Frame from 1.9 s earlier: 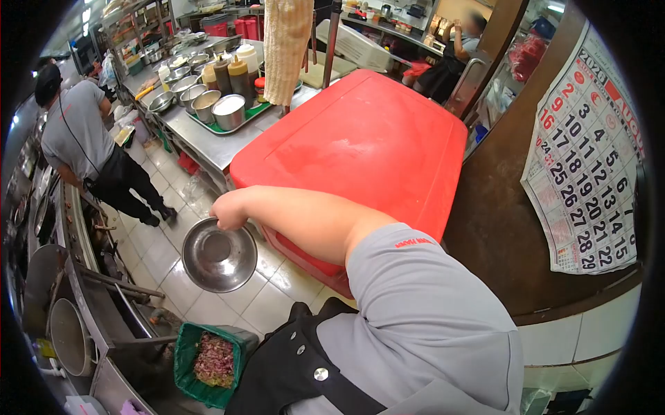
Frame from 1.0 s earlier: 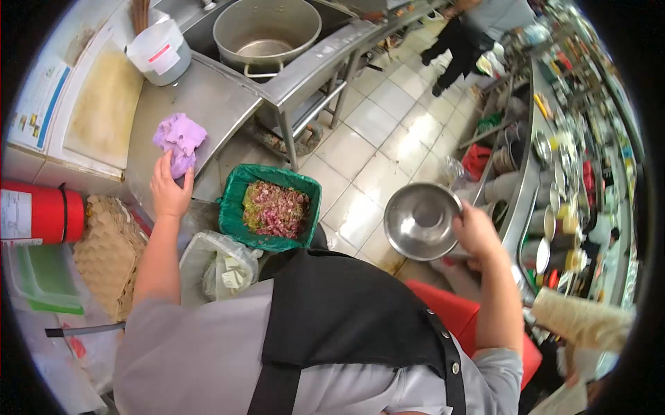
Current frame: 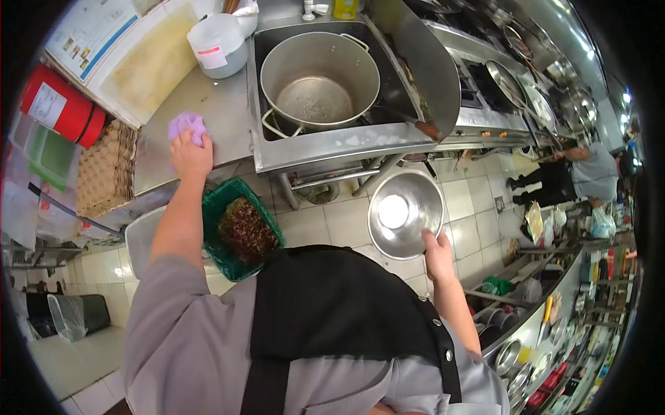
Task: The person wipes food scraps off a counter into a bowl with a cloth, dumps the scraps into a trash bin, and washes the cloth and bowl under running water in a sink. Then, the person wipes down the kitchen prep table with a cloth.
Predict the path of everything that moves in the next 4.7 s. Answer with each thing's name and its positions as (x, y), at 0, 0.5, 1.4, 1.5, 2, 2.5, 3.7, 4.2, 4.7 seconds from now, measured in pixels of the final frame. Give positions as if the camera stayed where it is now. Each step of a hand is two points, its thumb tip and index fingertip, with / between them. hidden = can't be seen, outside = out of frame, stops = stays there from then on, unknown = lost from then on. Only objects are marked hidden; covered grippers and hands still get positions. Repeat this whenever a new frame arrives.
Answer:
steel mixing bowl: (406, 215) (430, 122) (359, 25) (359, 25) outside hidden hidden (261, 7) (316, 77)
purple cloth: (188, 130) (188, 123) (183, 131) (183, 131) (183, 131) (183, 131) hidden (226, 162) (256, 113)
large aluminum stock pot: (319, 83) (319, 83) (318, 80) (319, 81) (311, 34) (236, 77) hidden (152, 108) (152, 108)
left hand: (204, 135)/(190, 131) (202, 134)/(191, 131) (268, 118)/(262, 109) (270, 118)/(264, 113) (240, 80)/(234, 81) (129, 112)/(135, 108) unknown
right hand: (424, 231)/(420, 223) (443, 130)/(440, 126) (365, 35)/(361, 40) (364, 35)/(359, 40) outside outside unknown

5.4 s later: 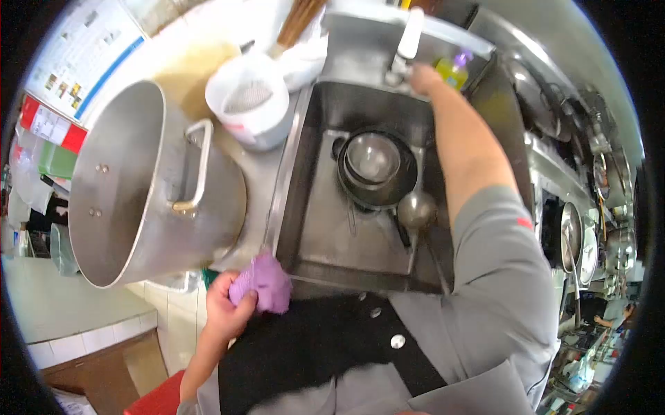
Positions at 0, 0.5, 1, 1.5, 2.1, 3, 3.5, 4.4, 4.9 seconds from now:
purple cloth: (263, 283) (276, 268) (360, 155) (376, 126) (380, 133) (375, 136) (385, 123) (379, 117) (387, 123)
left hand: (251, 292)/(245, 288) (261, 276)/(256, 271) (341, 136)/(342, 142) (398, 82)/(394, 78) (388, 79)/(387, 79) (374, 93)/(366, 79) (380, 83)/(388, 83) (376, 67)/(375, 70) (386, 98)/(378, 95)
right hand: (408, 79)/(414, 73) (412, 76)/(410, 67) (377, 98)/(370, 101) (392, 115)/(398, 99) (382, 121)/(394, 112) (398, 87)/(395, 85) (395, 88)/(391, 88) (394, 100)/(394, 100) (382, 77)/(380, 74)

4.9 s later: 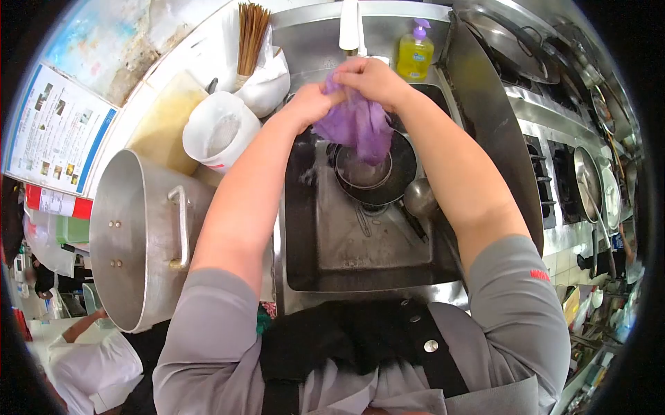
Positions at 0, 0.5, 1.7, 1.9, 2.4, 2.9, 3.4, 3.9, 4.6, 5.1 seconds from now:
purple cloth: (356, 121) (339, 116) (369, 119) (365, 117) (353, 122) (354, 107) (345, 133) (360, 120) (345, 119) (355, 139)
left hand: (348, 97)/(342, 96) (329, 73)/(338, 76) (345, 114)/(346, 114) (349, 112)/(352, 105) (369, 109)/(355, 80) (347, 95)/(366, 110) (364, 122)/(366, 123) (351, 125)/(347, 106) (328, 111)/(319, 94) (347, 114)/(347, 115)
right hand: (336, 78)/(336, 75) (355, 89)/(355, 88) (362, 92)/(353, 89) (359, 103)/(357, 92) (343, 96)/(343, 95) (364, 69)/(363, 64) (358, 115)/(329, 92) (358, 138)/(366, 116) (370, 98)/(371, 98) (362, 104)/(360, 97)

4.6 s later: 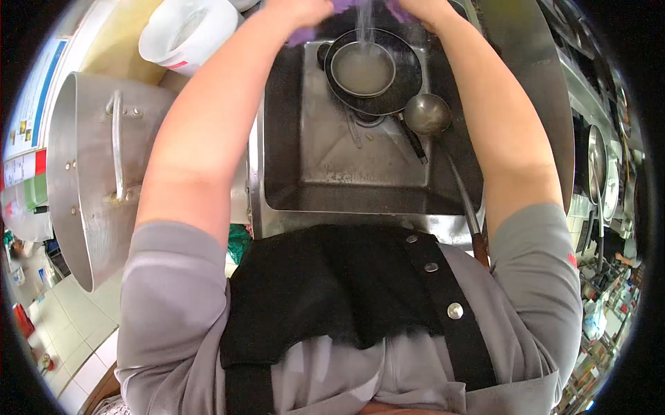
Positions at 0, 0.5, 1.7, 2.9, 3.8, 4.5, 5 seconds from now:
purple cloth: (348, 10) (359, 33) (349, 17) outside outside (350, 82) (348, 109)
left hand: outside (352, 3)/(351, 7) outside outside outside/(379, 6) (363, 95)/(366, 77) (333, 108)/(331, 99)
right hand: outside outside outside (352, 16)/outside outside (370, 80)/(354, 59) (333, 136)/(331, 121)

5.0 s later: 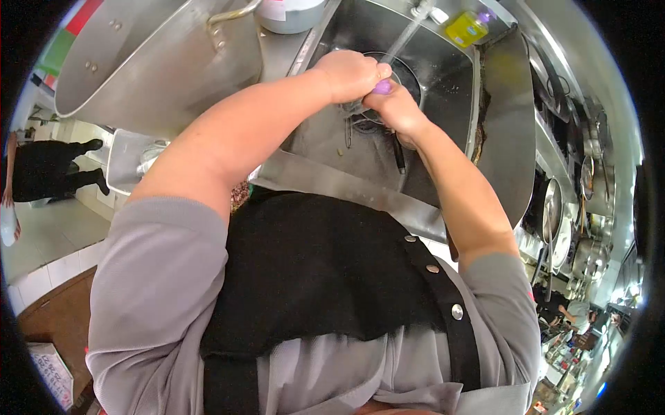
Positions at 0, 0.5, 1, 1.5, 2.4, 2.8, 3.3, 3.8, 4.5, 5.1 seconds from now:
steel mixing bowl: (376, 86) (376, 86) (376, 86) (376, 86) (376, 86) (376, 86) (376, 86) (376, 86) (385, 86) (400, 61)
purple cloth: (382, 87) (341, 145) (357, 139) (375, 179) (450, 374) outside hidden hidden hidden hidden
left hand: (373, 81)/(372, 76) (371, 148)/(360, 146) (349, 129)/(347, 127) (384, 145)/(390, 138) (419, 316)/(423, 312) (420, 316)/(423, 312) (417, 283)/(420, 271) (376, 108)/(370, 100) (395, 88)/(386, 88) (403, 38)/(400, 41)
right hand: (364, 102)/(363, 93) (366, 128)/(350, 105) (348, 147)/(356, 135) (362, 184)/(363, 197) (453, 374)/(454, 368) outside/(477, 410) (412, 322)/(414, 314) (420, 226)/(423, 219) (423, 212)/(434, 197) (423, 213)/(432, 200)

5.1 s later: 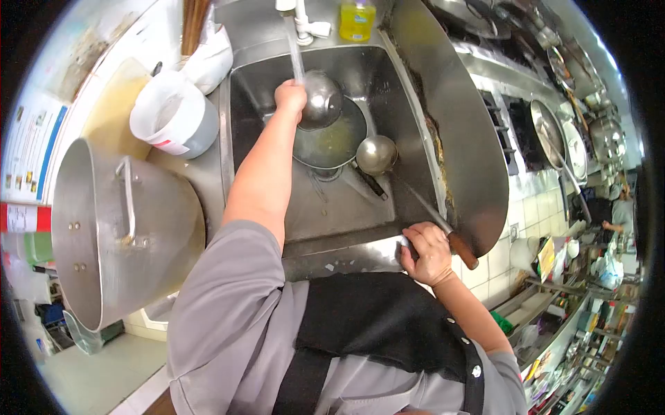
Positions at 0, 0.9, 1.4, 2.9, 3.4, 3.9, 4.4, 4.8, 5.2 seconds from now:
steel mixing bowl: (317, 100) (295, 112) (308, 91) (301, 42) (300, 90) (312, 95) (307, 97) (307, 92) (313, 46)
steel mixing bowl: hidden hidden hidden (285, 99) (300, 98) hidden hidden hidden (297, 102)
left hand: (302, 79)/(303, 82) (259, 81)/(270, 94) (277, 93)/(281, 90) (258, 106)/(264, 104) (265, 96)/(288, 91) (274, 95)/(286, 91) (268, 98)/(276, 92) (267, 101)/(283, 97) (268, 104)/(278, 104)
right hand: (407, 249)/(408, 233) (293, 98)/(306, 91) (302, 81)/(306, 75) (320, 31)/(326, 25) (327, 57)/(337, 66) (314, 119)/(312, 110) (333, 75)/(343, 72) (321, 64)/(336, 61) (327, 28)/(336, 24)

